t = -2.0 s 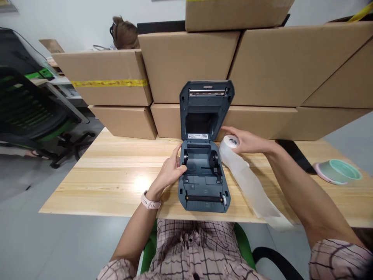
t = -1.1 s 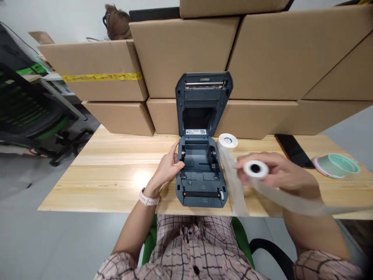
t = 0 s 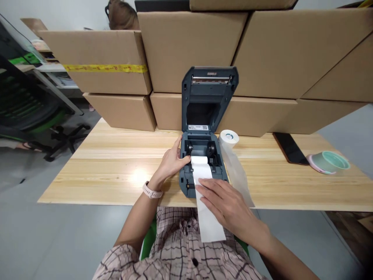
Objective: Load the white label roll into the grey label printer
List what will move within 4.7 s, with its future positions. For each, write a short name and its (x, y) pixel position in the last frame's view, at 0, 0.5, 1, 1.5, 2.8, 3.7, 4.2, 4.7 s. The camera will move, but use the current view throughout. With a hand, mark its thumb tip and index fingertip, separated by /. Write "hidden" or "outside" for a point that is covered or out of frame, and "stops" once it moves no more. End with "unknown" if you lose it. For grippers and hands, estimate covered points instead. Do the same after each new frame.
grey label printer's hinged lid: (207, 97) (207, 97) (207, 97) (205, 97) (207, 162) (211, 135) (209, 116) (207, 97)
left hand: (190, 157)/(184, 135) (190, 156)/(184, 135) (192, 155)/(183, 135) (209, 211)/(215, 196) (208, 221)/(207, 232) (183, 152)/(178, 135) (195, 157)/(185, 134) (190, 158)/(178, 133)
right hand: (204, 197)/(196, 189) (192, 202)/(194, 181) (192, 214)/(193, 185) (255, 49)/(228, 56) (219, 192)/(207, 174) (229, 173)/(252, 137) unknown

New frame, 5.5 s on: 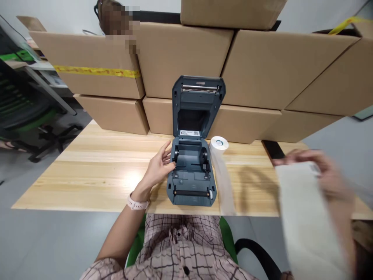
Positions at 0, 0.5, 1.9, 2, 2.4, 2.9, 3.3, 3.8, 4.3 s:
large white label roll: (219, 145) (219, 145) (187, 157) (189, 154) (190, 157) (190, 157) (190, 157) hidden hidden
small white paper roll with black core: (298, 169) (231, 160) stops
grey label printer's hinged lid: (197, 105) (197, 105) (197, 105) (197, 105) (197, 105) (197, 105) (200, 114) (193, 166) (192, 167)
left hand: (177, 163)/(170, 140) (178, 163)/(170, 142) (175, 163)/(173, 140) (175, 163)/(174, 141) (176, 161)/(175, 142) (190, 210)/(201, 191) (169, 209)/(179, 200) (179, 181)/(163, 157) (167, 202)/(162, 192)
right hand: (306, 170)/(282, 165) (234, 164)/(228, 148) (181, 169)/(178, 155) (185, 185)/(179, 166) (180, 205)/(178, 180) (251, 121)/(245, 106) (245, 95)/(213, 92) (212, 197)/(203, 177) (207, 196)/(201, 173)

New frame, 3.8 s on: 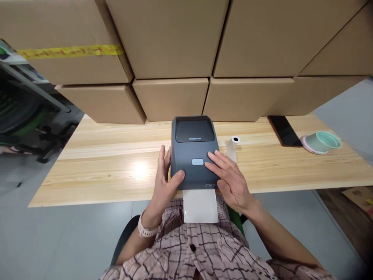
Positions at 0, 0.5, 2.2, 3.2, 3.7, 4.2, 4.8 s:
large white label roll: hidden hidden hidden (190, 143) (203, 138) (220, 121) (219, 128)
grey label printer's hinged lid: (195, 151) (195, 152) (198, 144) (194, 80) stops
left hand: (182, 168)/(163, 145) (172, 189)/(167, 180) (168, 181)/(167, 151) (176, 150)/(174, 131) stops
right hand: (218, 180)/(207, 162) (213, 180)/(205, 158) (239, 181)/(234, 140) (187, 138)/(176, 110) (206, 151)/(183, 114) (216, 129)/(212, 101) (236, 146)/(228, 139)

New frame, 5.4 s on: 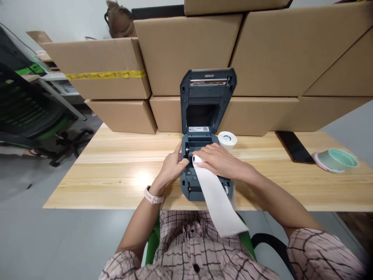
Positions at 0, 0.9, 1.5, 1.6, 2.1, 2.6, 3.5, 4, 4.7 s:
grey label printer's hinged lid: (206, 100) (206, 100) (206, 100) (206, 100) (206, 100) (208, 107) (207, 162) (207, 163) (211, 134)
left hand: (185, 160)/(185, 141) (190, 159)/(185, 141) (191, 158)/(185, 140) (192, 158)/(185, 141) (191, 156)/(181, 138) (187, 202)/(196, 206) (182, 193)/(175, 185) (208, 217)/(200, 226) (182, 153)/(178, 139)
right hand: (197, 161)/(193, 155) (209, 216)/(201, 194) (231, 205)/(200, 194) (231, 205)/(200, 195) (230, 233)/(213, 183) (257, 70)/(216, 79) (221, 187)/(213, 170) (212, 187)/(207, 173) (248, 178)/(252, 136)

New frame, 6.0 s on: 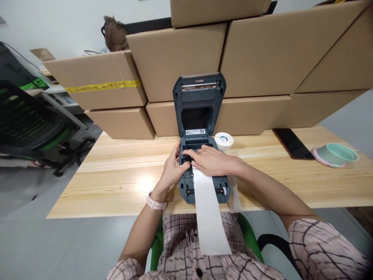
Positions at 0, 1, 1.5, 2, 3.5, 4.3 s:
large white label roll: (224, 142) (224, 142) (224, 142) hidden (199, 156) (199, 156)
small white paper roll with black core: (199, 165) (257, 144) (244, 149) stops
grey label printer's hinged lid: (199, 103) (199, 103) (199, 103) (199, 103) (199, 103) (202, 111)
left hand: (189, 162)/(181, 140) (188, 163)/(182, 143) (187, 163)/(182, 140) (186, 164)/(182, 141) (194, 163)/(184, 143) (188, 208)/(196, 200)
right hand: (193, 163)/(183, 156) (250, 148)/(243, 137) (242, 148)/(232, 128) unknown

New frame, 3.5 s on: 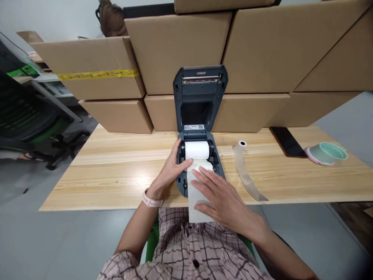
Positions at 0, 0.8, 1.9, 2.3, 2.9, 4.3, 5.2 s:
grey label printer's hinged lid: (199, 97) (203, 105) (200, 161) (200, 161) (200, 161) (197, 104) (198, 99)
left hand: (192, 158)/(182, 138) (185, 201)/(193, 194) (185, 198)/(176, 190) (206, 218)/(203, 213) (185, 199)/(174, 179) (184, 155)/(179, 131) (182, 159)/(182, 139)
right hand: (193, 207)/(191, 184) (247, 84)/(216, 81) (226, 188)/(210, 174) (215, 183)/(202, 169) (198, 186)/(199, 169) (212, 81)/(224, 51) (204, 159)/(185, 128)

